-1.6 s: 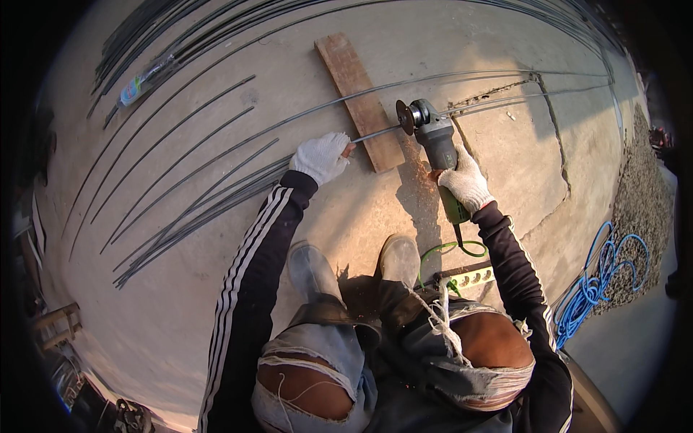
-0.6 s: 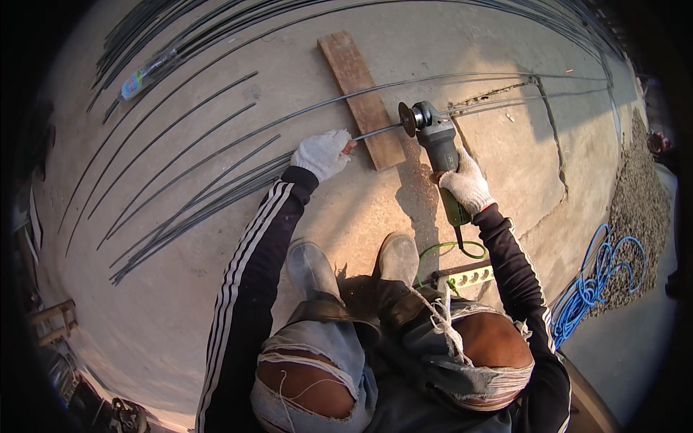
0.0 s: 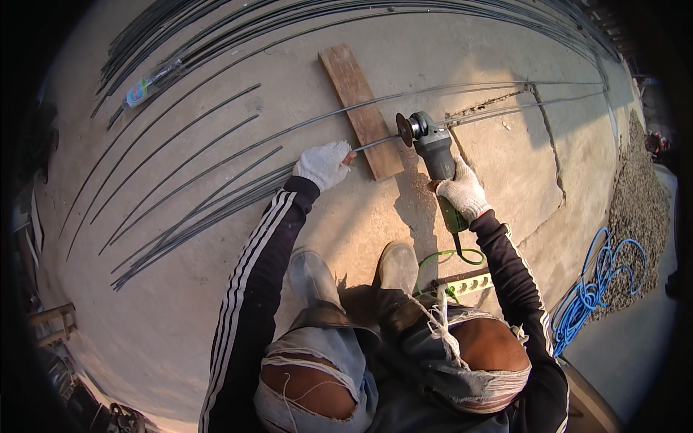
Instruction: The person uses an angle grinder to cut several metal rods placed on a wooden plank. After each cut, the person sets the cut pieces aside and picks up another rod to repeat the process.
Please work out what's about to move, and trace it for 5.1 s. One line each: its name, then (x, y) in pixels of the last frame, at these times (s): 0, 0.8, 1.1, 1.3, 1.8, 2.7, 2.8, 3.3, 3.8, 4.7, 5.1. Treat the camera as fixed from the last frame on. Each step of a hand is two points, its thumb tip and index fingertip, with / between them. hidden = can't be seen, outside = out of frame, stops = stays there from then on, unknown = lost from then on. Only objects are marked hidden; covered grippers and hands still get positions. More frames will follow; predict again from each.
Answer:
green and black angle grinder: (439, 163) (448, 171) (457, 164) (452, 156) (425, 129) stops
short steel rod piece: (267, 180) (265, 179) (212, 203) (196, 217) stops
short steel rod piece: (247, 148) (247, 148) (247, 148) (247, 150) (237, 159) stops
left hand: (353, 155)/(341, 155) (347, 157)/(338, 157) (278, 174)/(273, 170) (260, 167)/(255, 158) (296, 135)/(290, 133) stops
right hand: (436, 187)/(445, 171) (438, 192)/(446, 171) (447, 185)/(453, 169) (441, 177)/(449, 158) (424, 151)/(424, 134) (419, 148)/(426, 135) stops

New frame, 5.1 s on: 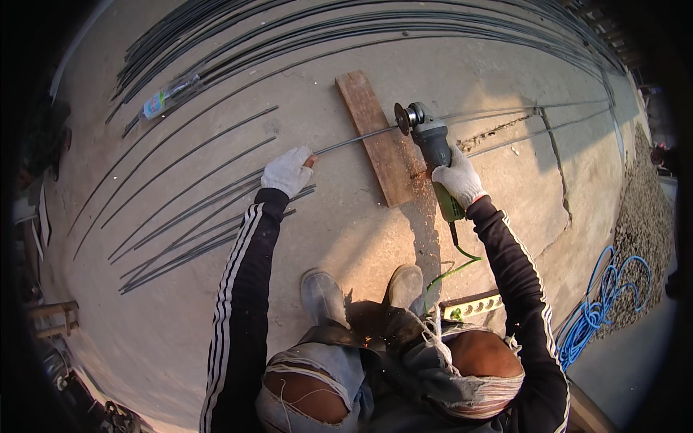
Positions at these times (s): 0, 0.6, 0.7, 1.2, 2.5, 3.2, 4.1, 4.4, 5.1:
green and black angle grinder: (435, 153) (437, 155) (439, 159) (464, 159) (421, 175) (417, 187) (507, 198) (508, 198) (504, 204)
short steel rod piece: (251, 179) (244, 186) (244, 186) (201, 209) (210, 205) stops
left hand: (314, 158)/(307, 158) (315, 159)/(309, 158) (317, 158)/(310, 157) (269, 186)/(265, 178) (410, 236)/(408, 237) (406, 249)/(392, 230) (383, 247)/(382, 229) (380, 252)/(377, 236) (380, 255)/(378, 240)
right hand: (435, 172)/(440, 160) (435, 176)/(440, 163) (437, 178)/(442, 164) (456, 175)/(461, 164) (407, 193)/(417, 178) (404, 199)/(418, 186) (504, 191)/(500, 194) (508, 192)/(503, 195) (510, 199)/(506, 196)

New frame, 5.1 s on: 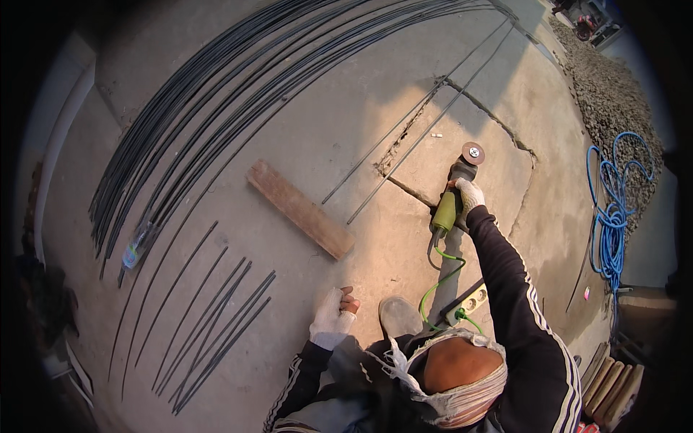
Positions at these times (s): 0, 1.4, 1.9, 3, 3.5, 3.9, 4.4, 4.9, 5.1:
left hand: (355, 304)/(349, 291) (352, 299)/(347, 287) (330, 290)/(324, 274) (256, 262)/(252, 243) (297, 284)/(292, 272) (288, 290)/(282, 276) (290, 289)/(285, 279) (296, 285)/(292, 275) (294, 285)/(290, 275)
right hand: (458, 181)/(453, 182) (447, 190)/(459, 190) (450, 196)/(465, 199) (394, 205)/(391, 189) (392, 194)/(383, 181) (392, 193)/(383, 172) (383, 193)/(351, 171) (377, 190)/(366, 183) (377, 190)/(367, 184)

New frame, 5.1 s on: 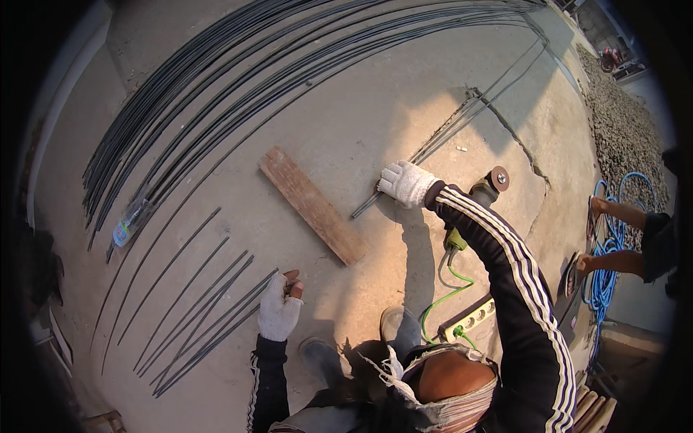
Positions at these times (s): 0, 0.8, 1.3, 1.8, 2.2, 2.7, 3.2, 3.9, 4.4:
pair of long steel rods: (457, 119) (478, 134) (497, 127) (494, 131) (495, 129) (493, 127) (483, 118) (420, 144) (397, 166)
long steel rod: hidden hidden hidden (209, 167) (219, 171) (234, 167) (232, 173) (207, 180) (234, 137)
left hand: (300, 286)/(295, 274) (252, 245)/(248, 232) (207, 209)/(195, 194) (223, 169)/(202, 158) (223, 169)/(207, 162) (217, 168)/(217, 164) (210, 183)/(210, 177) (153, 227)/(146, 218) (226, 260)/(220, 246)
right hand: (395, 195)/(385, 187) (411, 208)/(416, 198) (424, 206)/(435, 200) (424, 202)/(436, 198) (429, 200)/(441, 196) (427, 188)/(437, 185) (397, 187)/(410, 187) (287, 280)/(274, 269) (265, 283)/(260, 277)

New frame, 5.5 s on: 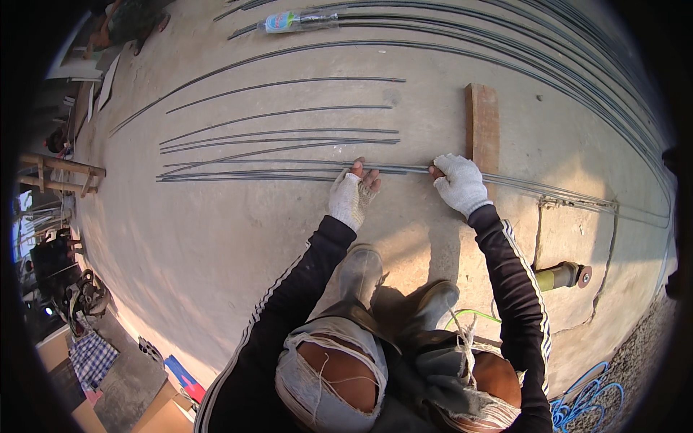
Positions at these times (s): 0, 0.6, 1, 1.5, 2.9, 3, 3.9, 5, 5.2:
pair of long steel rods: (547, 192) (550, 191) (561, 196) (567, 194) (508, 175) (499, 176) (492, 178) (488, 179) (477, 184)
left hand: (356, 163)/(361, 161) (351, 161)/(360, 158) (344, 158)/(353, 159) (414, 179)/(413, 163) (302, 174)/(296, 163) (276, 175)/(270, 167) (218, 183)/(208, 174) (220, 174)/(226, 169) (212, 179)/(217, 173)
right hand: (436, 173)/(439, 170) (434, 181)/(435, 173) (427, 189)/(429, 172) (469, 183)/(473, 166) (505, 184)/(506, 175) (481, 182)/(479, 166) (400, 180)/(403, 170) (424, 179)/(423, 171) (419, 138)/(417, 132)

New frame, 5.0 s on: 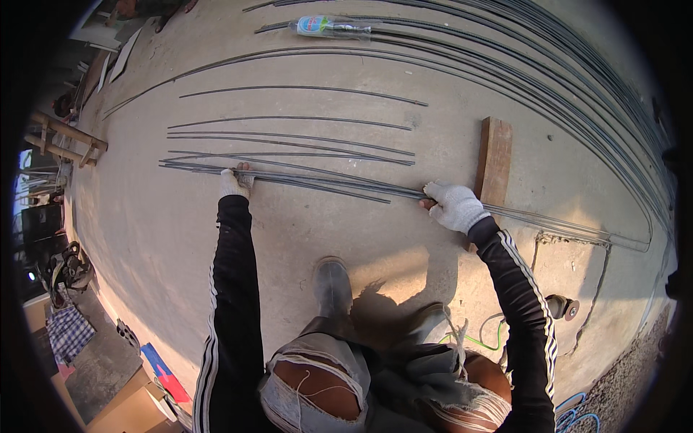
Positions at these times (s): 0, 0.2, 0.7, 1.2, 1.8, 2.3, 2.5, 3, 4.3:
pair of long steel rods: (493, 210) (478, 212) (466, 215) (424, 200) (415, 199) (416, 200) (417, 199) (405, 198) (385, 203)
short steel rod: (301, 87) (301, 87) (287, 89) (275, 95) (269, 98) (272, 101) (272, 105) (285, 102) (259, 15)
left hand: (226, 169)/(232, 164) (217, 172)/(222, 167) (213, 179)/(216, 176) (208, 174)/(209, 170) (206, 170)/(205, 172) (203, 169)/(214, 159) (201, 169)/(209, 161) stops
right hand: (433, 203)/(433, 195) (434, 163)/(433, 157) (395, 92)/(400, 86) (414, 116)/(409, 109) (387, 120)/(396, 123) (401, 132)/(404, 131) (396, 139)/(401, 137) (418, 144)/(411, 140) (437, 133)/(441, 127)

